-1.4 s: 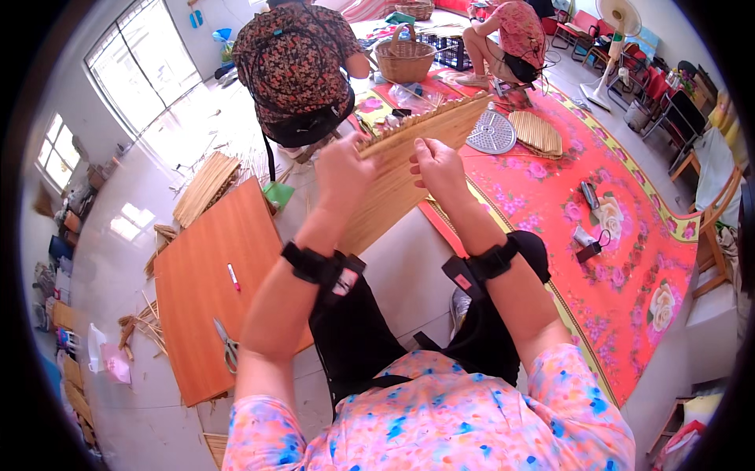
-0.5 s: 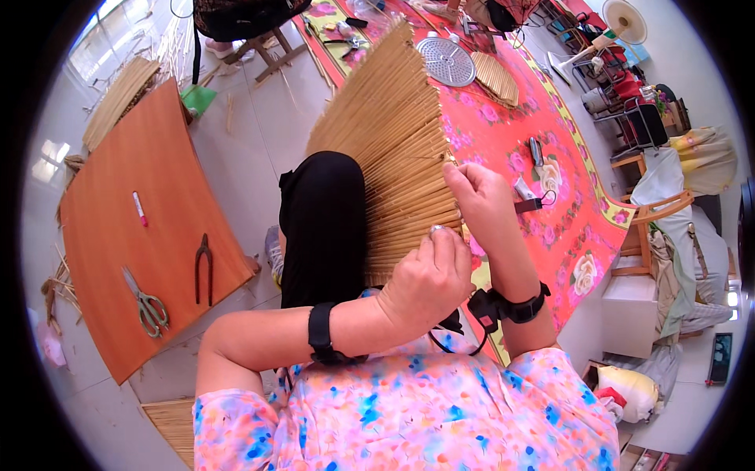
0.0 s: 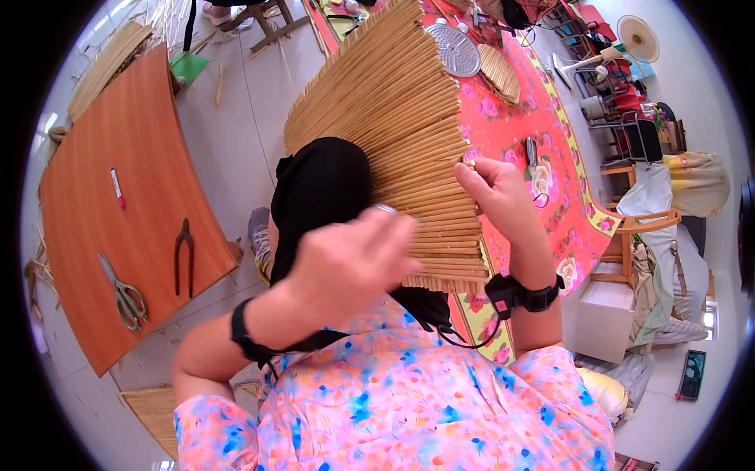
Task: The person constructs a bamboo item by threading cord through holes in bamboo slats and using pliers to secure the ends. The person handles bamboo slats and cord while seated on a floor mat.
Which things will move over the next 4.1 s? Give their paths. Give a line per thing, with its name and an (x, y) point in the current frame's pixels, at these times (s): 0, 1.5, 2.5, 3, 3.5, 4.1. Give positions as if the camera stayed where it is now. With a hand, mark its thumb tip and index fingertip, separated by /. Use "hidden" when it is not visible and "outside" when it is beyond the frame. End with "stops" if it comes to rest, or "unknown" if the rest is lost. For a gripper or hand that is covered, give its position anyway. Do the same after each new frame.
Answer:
bamboo slat panel: (395, 141) (389, 144) (388, 131) (387, 132) (382, 130) (383, 126)
dark rusty pliers: (184, 251) (198, 208) (419, 193) (420, 189) (413, 193) (399, 195)
left hand: (405, 266)/(404, 223) (188, 213)/(208, 212) (421, 225)/(410, 223) (423, 221)/(415, 214) (405, 225)/(393, 225) (391, 246)/(369, 244)
right hand: (454, 166)/(474, 193) (457, 154)/(466, 180) (457, 155)/(465, 181) (456, 153)/(463, 180) (452, 158)/(460, 184) (445, 186)/(442, 169)

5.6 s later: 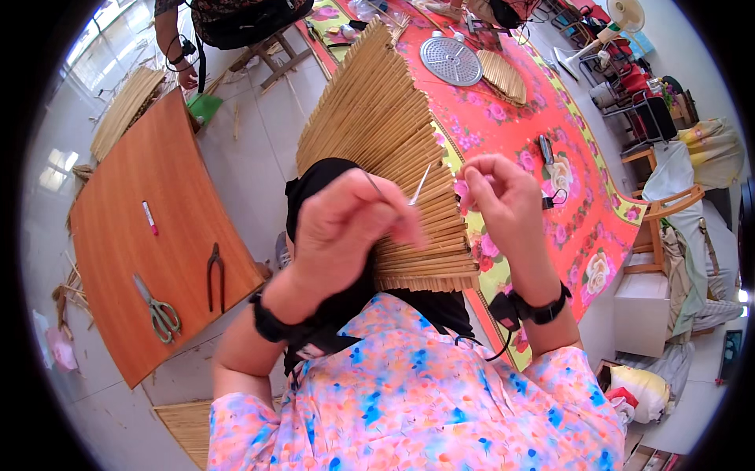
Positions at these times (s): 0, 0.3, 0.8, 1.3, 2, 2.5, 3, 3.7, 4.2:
white cord with needle: (418, 191) (289, 184) (392, 180) (376, 175) (394, 163) (346, 148) (326, 173) (326, 169) (367, 164)
left hand: (392, 206)/(404, 211) (104, 218)/(107, 210) (359, 176)/(360, 170) (349, 182)/(347, 189) (377, 177)/(377, 176) (321, 136)/(327, 136) (399, 190)/(413, 178) (403, 185)/(412, 176) (360, 186)/(365, 180)
right hand: (466, 173)/(461, 170) (459, 167)/(455, 167) (451, 171)/(445, 177) (447, 191)/(447, 183) (438, 172)/(447, 181) (440, 170)/(447, 178) (442, 167)/(450, 181) (438, 170)/(447, 180) (423, 212)/(416, 167)

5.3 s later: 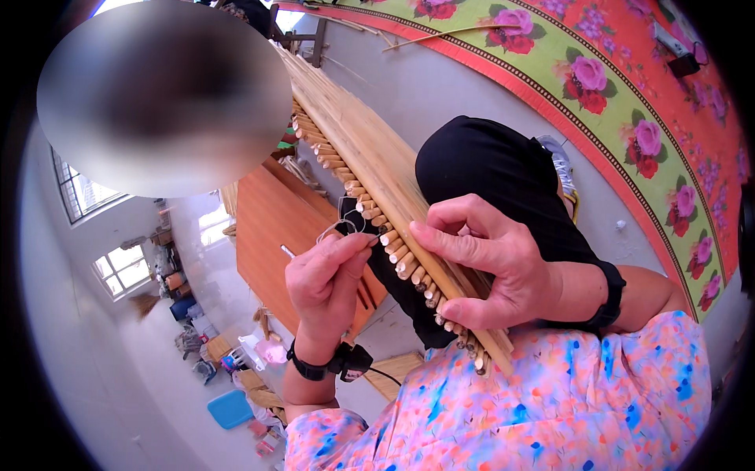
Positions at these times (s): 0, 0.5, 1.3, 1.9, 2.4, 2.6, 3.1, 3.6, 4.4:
bamboo slat panel: (383, 183) (371, 186) (362, 171) (380, 146) (391, 150) (392, 151) (393, 152) (391, 154) (381, 152)
white cord with needle: (342, 228) (343, 228) (378, 200) (360, 189) (347, 198) (340, 198) (342, 199) (340, 199) (336, 200)
left hand: (364, 249)/(368, 238) (365, 247)/(365, 240) (385, 232)/(362, 234) (378, 255)/(360, 254) (403, 229)/(400, 209) (400, 221)/(396, 207) (403, 225)/(400, 213) unknown
right hand: (444, 312)/(414, 231) (437, 317)/(408, 238) (429, 275)/(431, 212) (451, 177)/(492, 190) (461, 175)/(495, 186) (458, 174)/(494, 185) (454, 172)/(495, 187) (450, 173)/(494, 191) (450, 178)/(494, 193)

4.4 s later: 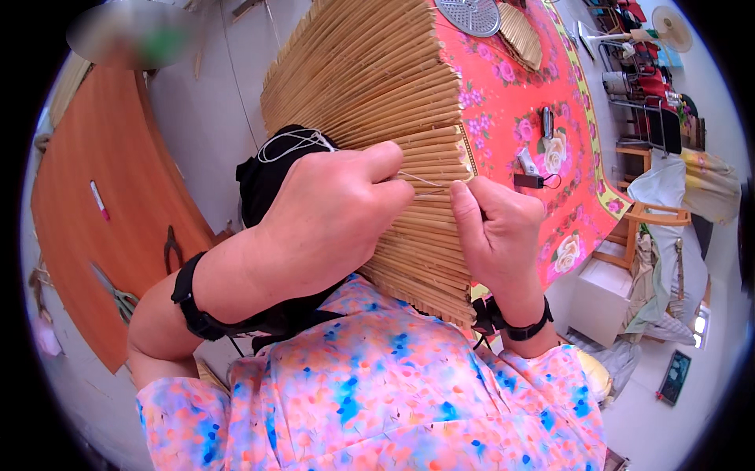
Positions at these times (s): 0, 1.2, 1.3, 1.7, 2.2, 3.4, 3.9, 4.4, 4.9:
bamboo slat panel: (380, 130) (432, 138) (432, 136) (428, 124) (432, 122) (407, 116) (409, 134) (409, 194) (380, 158)
white cord with needle: (304, 142) (338, 143) (337, 139) (333, 139) (347, 139) (335, 162) (347, 155) (374, 182) (374, 182)
left hand: (384, 200)/(403, 191) (355, 198)/(369, 192) (356, 198)/(368, 191) (359, 194)/(374, 189) (376, 190)/(393, 186) (398, 181)/(406, 173) (402, 188)/(419, 167) (414, 84)/(485, 78) (378, 56)/(387, 26)
right hand: (454, 187)/(469, 209) (435, 271)/(445, 198) (435, 273)/(443, 198) (435, 285)/(443, 198) (434, 282)/(447, 194) (410, 249)/(429, 184) (424, 247)/(438, 183) (425, 277)/(437, 203) (486, 206)/(499, 152)

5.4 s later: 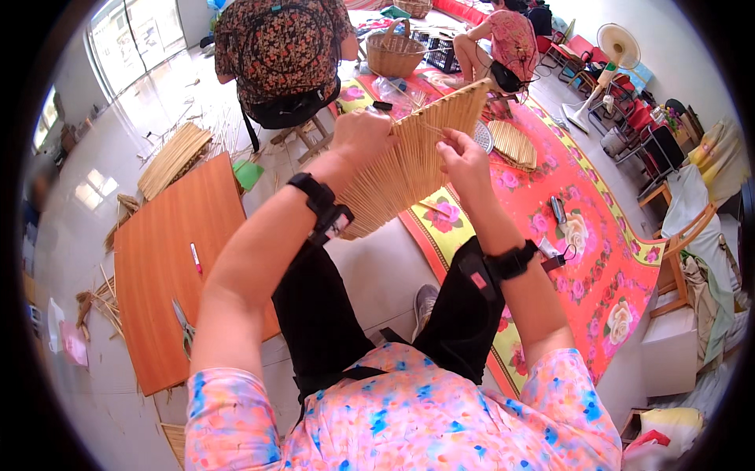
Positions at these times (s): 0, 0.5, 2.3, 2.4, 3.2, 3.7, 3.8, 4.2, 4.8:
bamboo slat panel: (407, 162) (437, 114) (420, 201) (421, 201) (411, 191) (406, 200) stops
dark rusty pliers: hidden hidden (380, 254) (390, 253) (415, 247) (359, 255) (375, 256) (332, 276) (242, 305)
white cord with needle: (434, 130) hidden (406, 306) (406, 306) (427, 225) (394, 229) (400, 232) (393, 226) (411, 233)
left hand: (396, 140)/(380, 132) (414, 151)/(403, 149) (384, 277)/(382, 276) (399, 282)/(393, 279) (424, 277)/(414, 274) (368, 291)/(353, 293) (379, 297)/(363, 297) (336, 306)/(324, 306) (250, 316)/(241, 315)
right hand: (437, 143)/(442, 131) (423, 127)/(426, 124) (447, 201)/(453, 200) (448, 201)/(453, 200) (435, 201)/(445, 205) (447, 198)/(463, 183) (415, 238)/(423, 217) (411, 258)/(414, 252) (443, 236)/(452, 226)

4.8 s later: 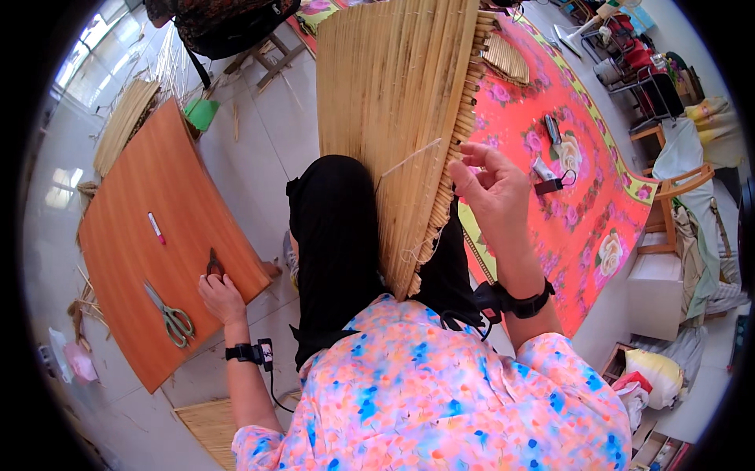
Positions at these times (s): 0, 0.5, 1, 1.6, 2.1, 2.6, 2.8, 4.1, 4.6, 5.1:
bamboo slat panel: (401, 124) (401, 124) (401, 124) (399, 112) (378, 116) (391, 128) stops
white cord with needle: (407, 161) (442, 220) (426, 142) (337, 80) (292, 177) (272, 237) (269, 248) (331, 253) (321, 241) (288, 275)
left hand: (225, 276)/(216, 278) (286, 181)/(282, 162) (417, 147)/(411, 144) (225, 78)/(230, 103) unknown
right hand: (450, 164)/(458, 150) (450, 222)/(449, 222) (513, 149)/(521, 142) (434, 119)/(452, 110) (425, 113)/(439, 103) (453, 110)/(470, 91) (451, 140)/(453, 123) (397, 238)/(365, 232) (398, 225)/(377, 222) (418, 259)/(397, 224)

